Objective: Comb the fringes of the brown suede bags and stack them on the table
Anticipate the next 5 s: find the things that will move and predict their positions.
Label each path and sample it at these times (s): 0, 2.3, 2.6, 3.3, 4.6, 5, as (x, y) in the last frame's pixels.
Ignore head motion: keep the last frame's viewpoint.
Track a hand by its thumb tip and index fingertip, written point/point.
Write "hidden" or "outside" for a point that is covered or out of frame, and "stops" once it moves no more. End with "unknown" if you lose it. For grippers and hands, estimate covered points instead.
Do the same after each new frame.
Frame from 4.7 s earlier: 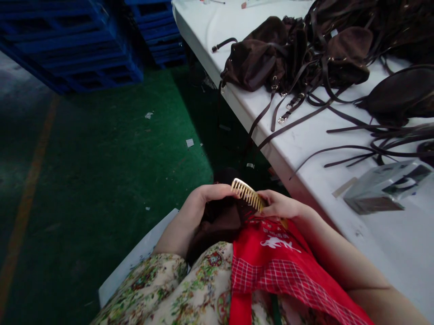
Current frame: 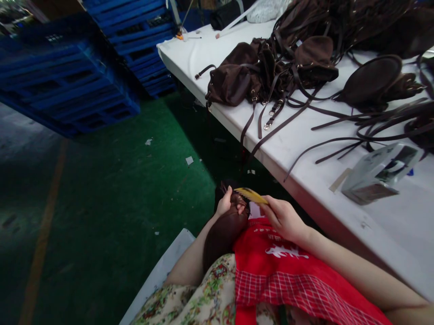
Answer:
yellow wide-tooth comb: (253, 196) (385, 70) (380, 71) outside (255, 171) (253, 186)
brown suede fringed bag: (376, 83) (376, 83) (380, 79) (343, 93) (227, 204) (227, 219)
left hand: (233, 184)/(238, 207) (276, 135)/(277, 133) (275, 135)/(275, 133) (280, 142)/(267, 127) (216, 165)/(209, 169) (229, 182)/(227, 193)
right hand: (263, 203)/(259, 207) (383, 80)/(379, 86) (376, 79)/(374, 82) (413, 78)/(386, 79) (250, 177)/(246, 182) (251, 196)/(248, 199)

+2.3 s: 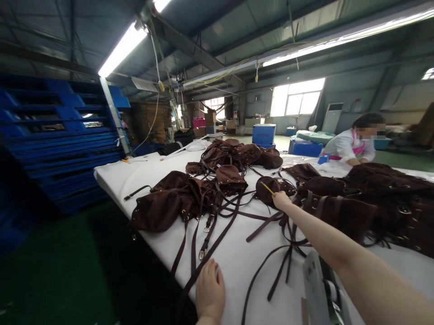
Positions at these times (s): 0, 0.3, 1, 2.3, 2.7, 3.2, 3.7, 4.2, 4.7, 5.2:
yellow wide-tooth comb: (269, 190) (268, 187) (295, 237) outside outside outside outside outside outside outside
brown suede fringed bag: (273, 190) (272, 191) (241, 254) hidden hidden hidden outside outside hidden hidden
left hand: (216, 272)/(217, 264) (216, 271)/(217, 264) (211, 316)/(190, 291) outside outside outside outside outside outside unknown
right hand: (272, 196)/(273, 198) (269, 191)/(270, 192) (275, 261)/(262, 247) outside outside outside outside outside outside unknown

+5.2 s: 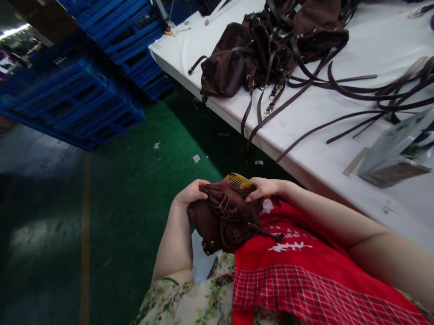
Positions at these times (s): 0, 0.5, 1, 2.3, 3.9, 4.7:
yellow wide-tooth comb: (241, 182) (243, 207) (261, 191) (273, 174) (258, 183) (277, 174)
brown suede fringed bag: (225, 215) (227, 216) (239, 221) (239, 218) (243, 221) (246, 221)
left hand: (210, 197)/(214, 188) (228, 172)/(235, 175) (256, 204)/(255, 203) (253, 194)/(249, 203) (258, 194)/(255, 208) (266, 207)/(261, 215)
right hand: (248, 203)/(238, 199) (252, 226)/(250, 224) (264, 210)/(266, 211) (276, 184)/(278, 187) (260, 187)/(265, 197) (269, 179)/(273, 183)

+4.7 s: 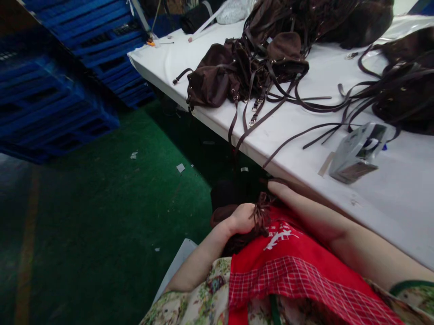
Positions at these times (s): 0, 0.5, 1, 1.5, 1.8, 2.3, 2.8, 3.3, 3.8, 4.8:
yellow wide-tooth comb: (264, 180) (240, 194) (263, 185) (237, 195) (255, 185) (239, 197) (244, 207) (254, 202) (257, 192) (243, 188)
brown suede fringed bag: (241, 227) (237, 225) (236, 227) (236, 227) (234, 227) (226, 225) (223, 226) (232, 231) (235, 235) (228, 233)
left hand: (259, 211)/(255, 220) (251, 201)/(248, 211) (244, 198)/(243, 214) (243, 202)/(243, 213) (239, 200)/(237, 214) (222, 190)/(221, 200) (223, 184)/(220, 195) (248, 200)/(250, 197) (260, 222)/(259, 228) (246, 197)/(242, 210)
right hand: (258, 185)/(262, 188) (249, 199)/(251, 200) (265, 185)/(266, 192) (245, 200)/(247, 203) (258, 189)/(260, 194) (250, 220)/(234, 203) (252, 219)/(251, 219) (266, 222)/(266, 219) (266, 205)/(266, 204) (247, 192)/(250, 193)

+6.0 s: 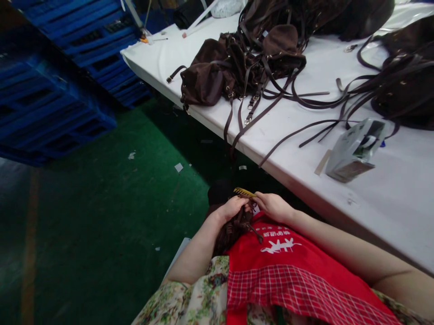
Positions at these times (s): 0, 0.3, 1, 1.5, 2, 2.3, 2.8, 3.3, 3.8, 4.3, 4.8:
yellow wide-tooth comb: (247, 194) (251, 193) (248, 188) (244, 198) (255, 194) (249, 178) (260, 181) (228, 208) (249, 191) (232, 226) (230, 201)
brown suede fringed bag: (232, 228) (231, 230) (232, 228) (230, 231) (207, 222) (188, 213) (213, 219) (216, 221) (218, 220) (214, 217) (218, 221)
left hand: (252, 200)/(247, 209) (252, 199)/(247, 211) (247, 197)/(243, 204) (246, 198)/(242, 206) (198, 184)/(200, 196) (154, 193)/(166, 193) (181, 196)/(183, 200) (183, 198)/(183, 202) stops
right hand: (255, 198)/(257, 202) (254, 196)/(258, 199) (255, 194)/(253, 200) (249, 203)/(253, 207) (260, 198)/(262, 203) (252, 188)/(251, 190) (249, 197)/(254, 197) (240, 205)/(232, 198) (246, 197)/(242, 203) (236, 228)/(234, 225) (232, 206)/(228, 199)

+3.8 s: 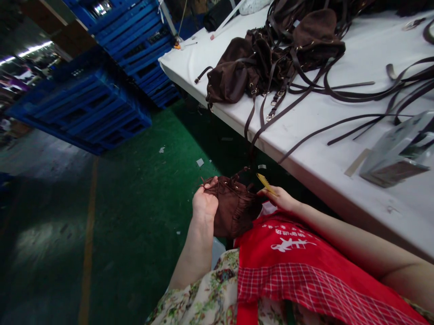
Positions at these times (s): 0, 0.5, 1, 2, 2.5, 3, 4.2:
yellow wide-tooth comb: (267, 185) (246, 216) (246, 193) (241, 208) (236, 215) (252, 180) (271, 176)
brown suede fringed bag: (234, 209) (230, 205) (233, 209) (229, 208) (225, 211) (232, 218) (246, 229)
left hand: (206, 185)/(206, 187) (206, 185)/(206, 187) (206, 186)/(205, 188) (208, 188)/(206, 189) (198, 179)/(187, 169) (250, 180)/(248, 191) (256, 202)/(256, 202)
right hand: (262, 191)/(258, 196) (250, 218)/(249, 216) (248, 198)/(244, 191) (244, 216)/(246, 214) (238, 222)/(245, 219) (254, 196)/(254, 196) (272, 186)/(275, 180)

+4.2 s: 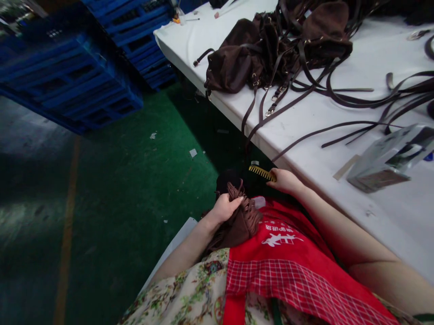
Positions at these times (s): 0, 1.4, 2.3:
yellow wide-tooth comb: (263, 173) (248, 182) (252, 181)
left hand: (246, 198)/(246, 198) (250, 196)/(247, 208) (247, 197)/(249, 206)
right hand: (263, 183)/(267, 178) (253, 184)/(256, 186) (256, 184)/(259, 188)

